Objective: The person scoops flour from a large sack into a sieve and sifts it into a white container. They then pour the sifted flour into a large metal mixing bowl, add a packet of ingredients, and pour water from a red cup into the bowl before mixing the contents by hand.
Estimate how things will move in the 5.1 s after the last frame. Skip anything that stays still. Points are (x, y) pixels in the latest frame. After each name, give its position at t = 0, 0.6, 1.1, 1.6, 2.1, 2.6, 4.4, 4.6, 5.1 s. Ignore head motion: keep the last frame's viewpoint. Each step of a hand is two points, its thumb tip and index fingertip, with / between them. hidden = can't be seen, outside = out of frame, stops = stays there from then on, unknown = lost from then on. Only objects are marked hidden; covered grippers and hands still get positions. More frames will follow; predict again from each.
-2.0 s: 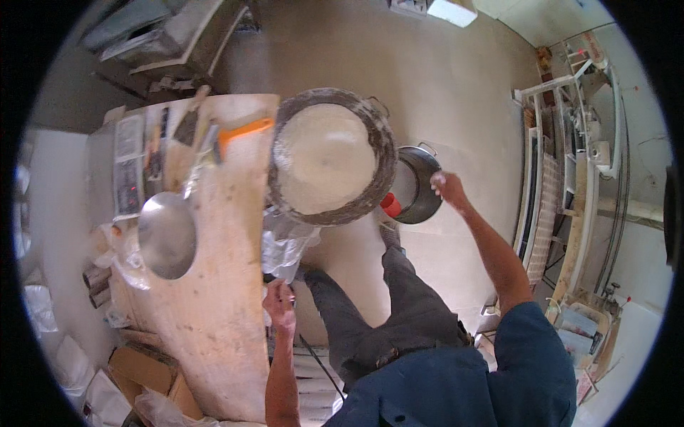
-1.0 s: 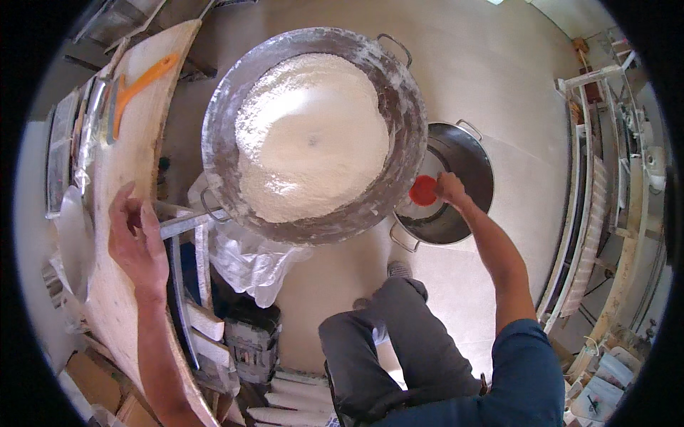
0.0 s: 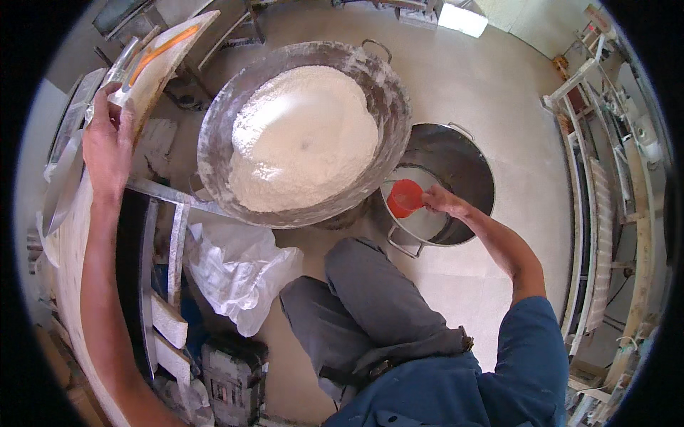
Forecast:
red plastic cup: (405, 199) (448, 130) (365, 79) (382, 39) (433, 173) (414, 189) (375, 36) (432, 64) (429, 182)
right hand: (422, 198)/(428, 208) (474, 117)/(482, 132) (378, 63)/(399, 63) (400, 75)/(410, 74) (433, 182)/(440, 183) (417, 194)/(423, 194) (385, 74)/(399, 72) (436, 89)/(449, 92) (428, 191)/(430, 192)

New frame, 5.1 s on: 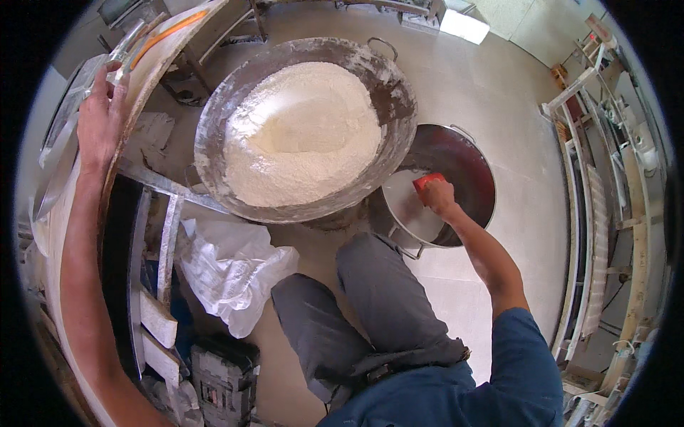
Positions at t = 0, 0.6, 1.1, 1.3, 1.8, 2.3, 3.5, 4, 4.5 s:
red plastic cup: (429, 185) (434, 182) (478, 112) (502, 71) (445, 143) (424, 190) (462, 55) (386, 47) (443, 82)
right hand: (427, 194)/(430, 195) (457, 183)/(458, 198) (516, 118)/(512, 130) (544, 82)/(542, 98) (473, 140)/(475, 154) (427, 185)/(436, 189) (506, 53)/(505, 69) (405, 34)/(425, 49) (447, 113)/(458, 112)

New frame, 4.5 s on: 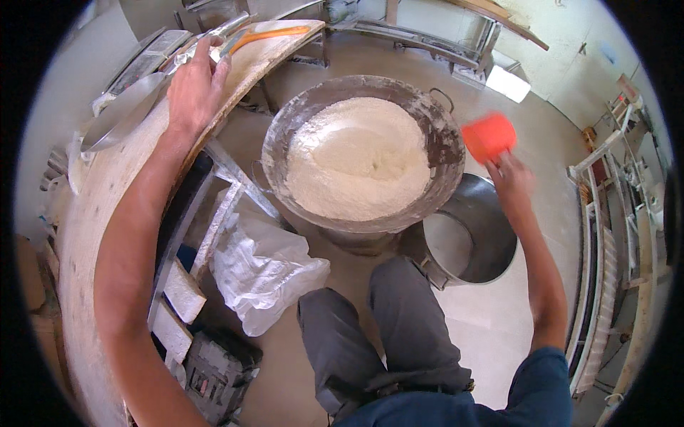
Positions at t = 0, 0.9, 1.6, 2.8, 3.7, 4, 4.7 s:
red plastic cup: (488, 138) (439, 259) hidden hidden hidden hidden hidden
left hand: (227, 60)/(218, 44) (223, 89)/(220, 69) (156, 184)/(138, 197) (156, 180)/(134, 182) (156, 182)/(135, 186) (158, 181)/(135, 185) (162, 176)/(138, 177)
right hand: (488, 164)/(497, 165) (471, 271)/(473, 269) (392, 124)/(397, 146) (405, 192)/(394, 195) (348, 213)/(337, 202) (384, 185)/(374, 184) (326, 186)/(330, 181)

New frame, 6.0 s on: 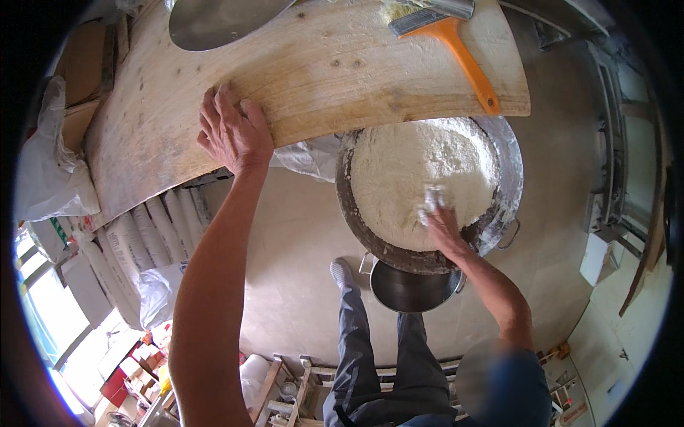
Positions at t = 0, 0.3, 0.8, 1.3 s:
right hand: (429, 215)/(425, 201) (440, 188)/(446, 180) (433, 192)/(430, 187) (399, 137)/(403, 133)

